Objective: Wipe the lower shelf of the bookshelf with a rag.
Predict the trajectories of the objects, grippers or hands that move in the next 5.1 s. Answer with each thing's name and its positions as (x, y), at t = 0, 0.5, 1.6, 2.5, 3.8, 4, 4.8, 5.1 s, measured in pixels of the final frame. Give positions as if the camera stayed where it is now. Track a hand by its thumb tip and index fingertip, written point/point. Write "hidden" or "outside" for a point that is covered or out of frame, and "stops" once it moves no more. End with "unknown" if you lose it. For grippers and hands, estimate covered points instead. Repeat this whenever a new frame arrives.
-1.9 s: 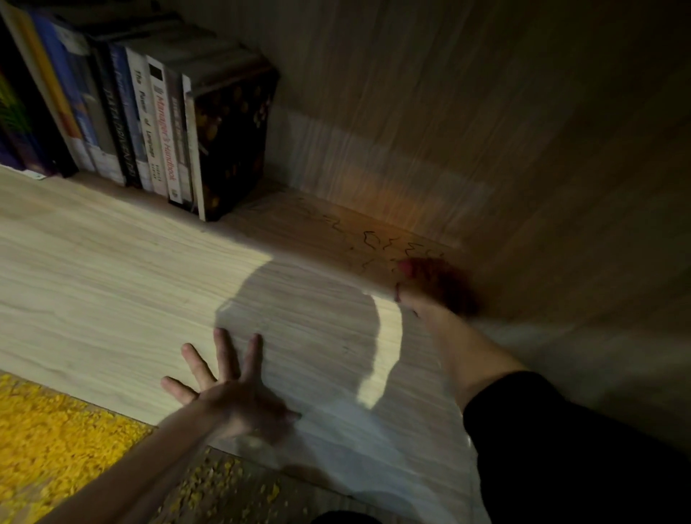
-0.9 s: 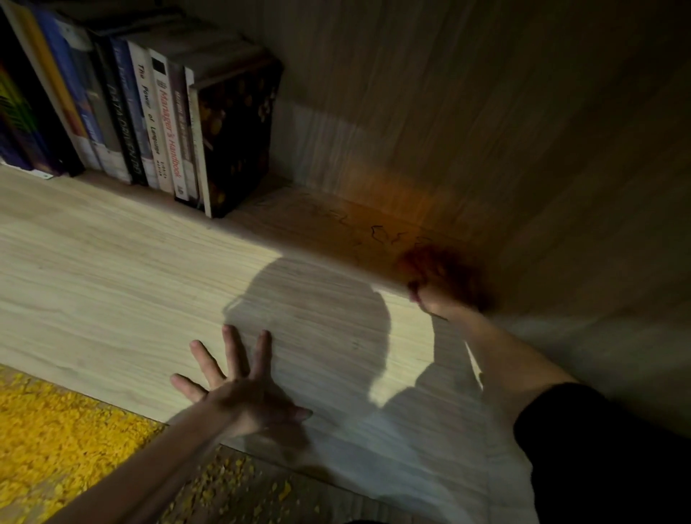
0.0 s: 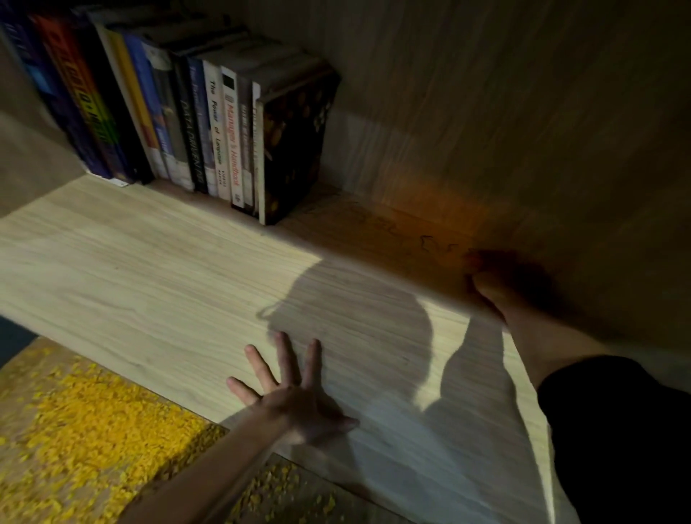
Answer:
pink cleaning rag: (510, 276) (454, 294) (435, 435) (409, 344) (515, 282) (453, 250) (427, 252) (511, 263)
left hand: (357, 424)/(317, 341) (355, 419)/(313, 339) (352, 409)/(311, 336) (359, 412)/(314, 339) (349, 390)/(321, 347) stops
right hand: (463, 273)/(461, 266) (437, 299)/(430, 276) (407, 435)/(391, 411) (379, 342)/(376, 318) (479, 271)/(483, 270) (417, 255)/(415, 240) (407, 259)/(400, 241) (471, 264)/(467, 258)

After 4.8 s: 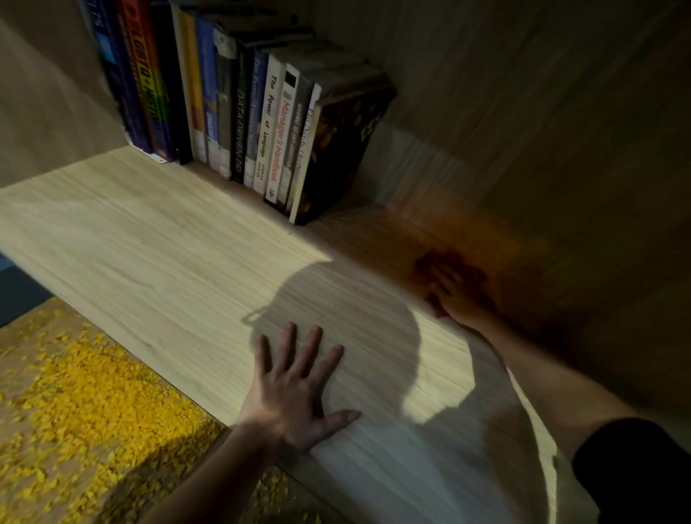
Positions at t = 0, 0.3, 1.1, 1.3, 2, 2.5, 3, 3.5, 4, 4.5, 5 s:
pink cleaning rag: (451, 279) (534, 304) (484, 286) (438, 305) (455, 271) (440, 258) (399, 236) (333, 258) (331, 251) (291, 260) (304, 283)
left hand: (355, 405)/(328, 361) (355, 404)/(329, 358) (354, 403)/(327, 362) (357, 409)/(330, 370) (231, 303)/(199, 265) (225, 302)/(200, 268) (231, 306)/(204, 288) (230, 303)/(203, 287) (229, 303)/(202, 289) (202, 287)/(197, 264) (195, 290)/(197, 270)
right hand: (430, 283)/(425, 263) (492, 298)/(488, 291) (450, 276)/(448, 268) (417, 301)/(408, 280) (428, 265)/(448, 251) (419, 258)/(415, 251) (382, 243)/(378, 224) (314, 269)/(304, 250) (303, 260)/(297, 247) (263, 270)/(268, 251) (279, 289)/(277, 265)

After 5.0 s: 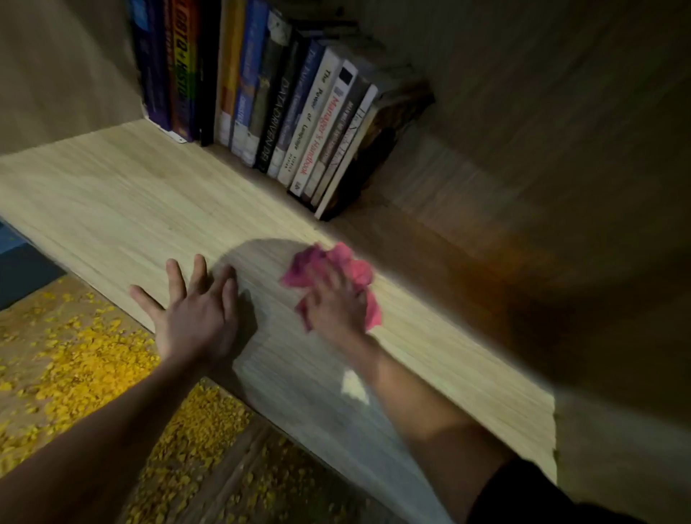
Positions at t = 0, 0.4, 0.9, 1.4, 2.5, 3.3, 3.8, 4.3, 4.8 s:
pink cleaning rag: (334, 281) (437, 346) (517, 414) (535, 409) (507, 312) (378, 323) (446, 426) (482, 434) (437, 267)
left hand: (231, 282)/(228, 261) (266, 322)/(232, 265) (388, 369)/(352, 281) (415, 368)/(391, 304) (308, 343)/(294, 292) (290, 328)/(281, 286) (306, 338)/(285, 296) stops
right hand: (310, 286)/(305, 261) (416, 340)/(415, 315) (495, 404)/(490, 369) (513, 387)/(526, 374) (486, 315)/(481, 299) (361, 337)/(351, 310) (422, 438)/(410, 397) (452, 442)/(452, 404) (405, 266)/(414, 249)

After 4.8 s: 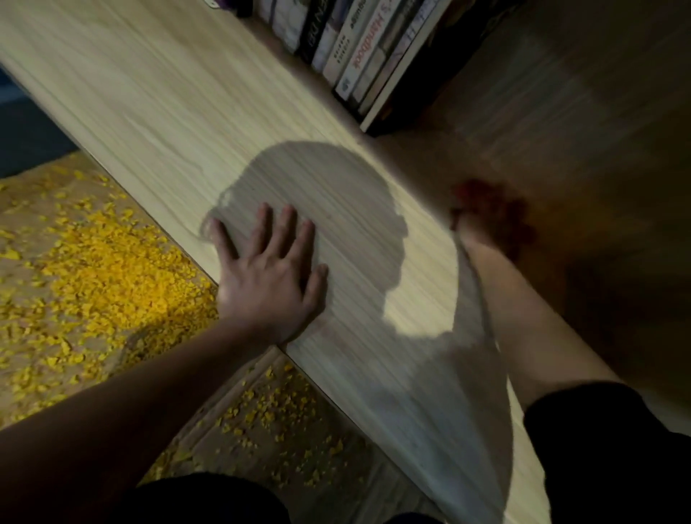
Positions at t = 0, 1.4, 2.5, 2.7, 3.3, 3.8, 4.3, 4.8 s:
pink cleaning rag: (493, 215) (513, 499) (338, 307) (331, 298) (184, 156) (227, 118) hidden hidden
left hand: (327, 263)/(308, 211) (337, 290)/(305, 220) (300, 223)/(288, 194) (416, 299)/(386, 255) (251, 167)/(252, 143) (280, 138)/(288, 109) unknown
right hand: (455, 208)/(469, 191) (470, 497)/(472, 447) (326, 306)/(317, 267) (422, 304)/(429, 273) (385, 299)/(411, 271) (252, 213)/(286, 235) unknown

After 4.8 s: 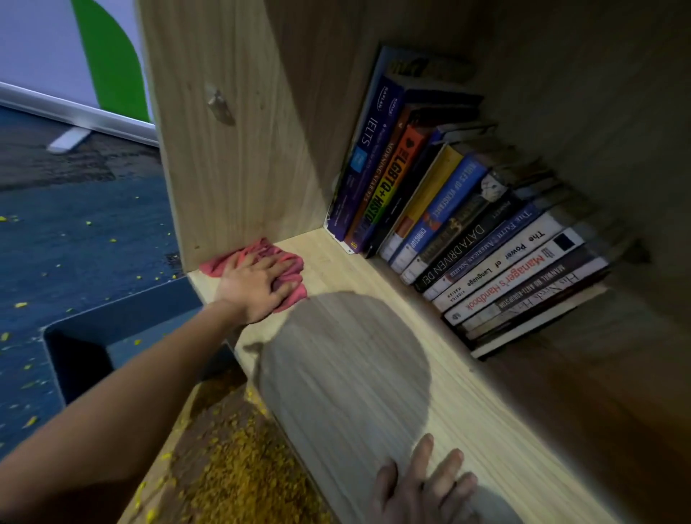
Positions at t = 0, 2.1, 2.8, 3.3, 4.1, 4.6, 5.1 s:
pink cleaning rag: hidden (270, 273) (269, 318) (350, 414) (456, 396) (434, 410) (528, 489)

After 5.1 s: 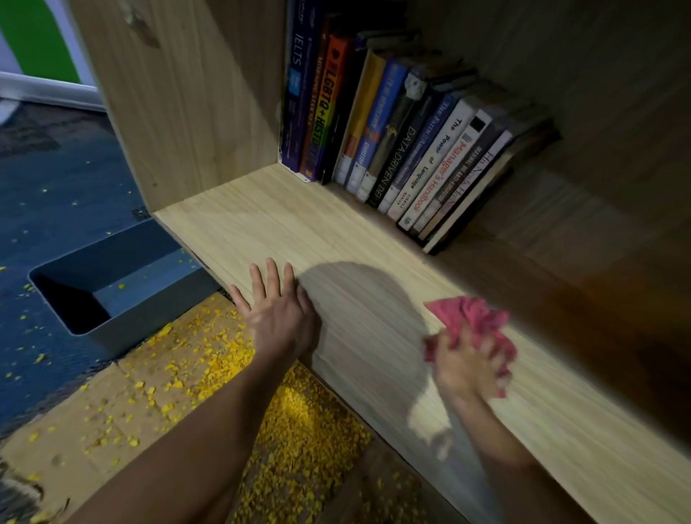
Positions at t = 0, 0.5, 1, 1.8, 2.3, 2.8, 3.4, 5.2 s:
pink cleaning rag: (472, 338) (363, 225) (497, 332) (586, 426) (674, 512) outside (642, 512) (682, 381)
left hand: (302, 282)/(286, 259) (300, 287)/(284, 271) (300, 283)/(285, 265) (459, 387)/(422, 326) (459, 386)/(422, 326) (462, 387)/(422, 326) (459, 390)/(420, 330) (453, 379)/(423, 329)
right hand: (445, 329)/(452, 316) (348, 228)/(355, 214) (484, 330)/(493, 310) (569, 427)/(570, 399) (646, 492)/(652, 474) outside/(645, 496) (638, 514)/(608, 466) (639, 347)/(649, 364)

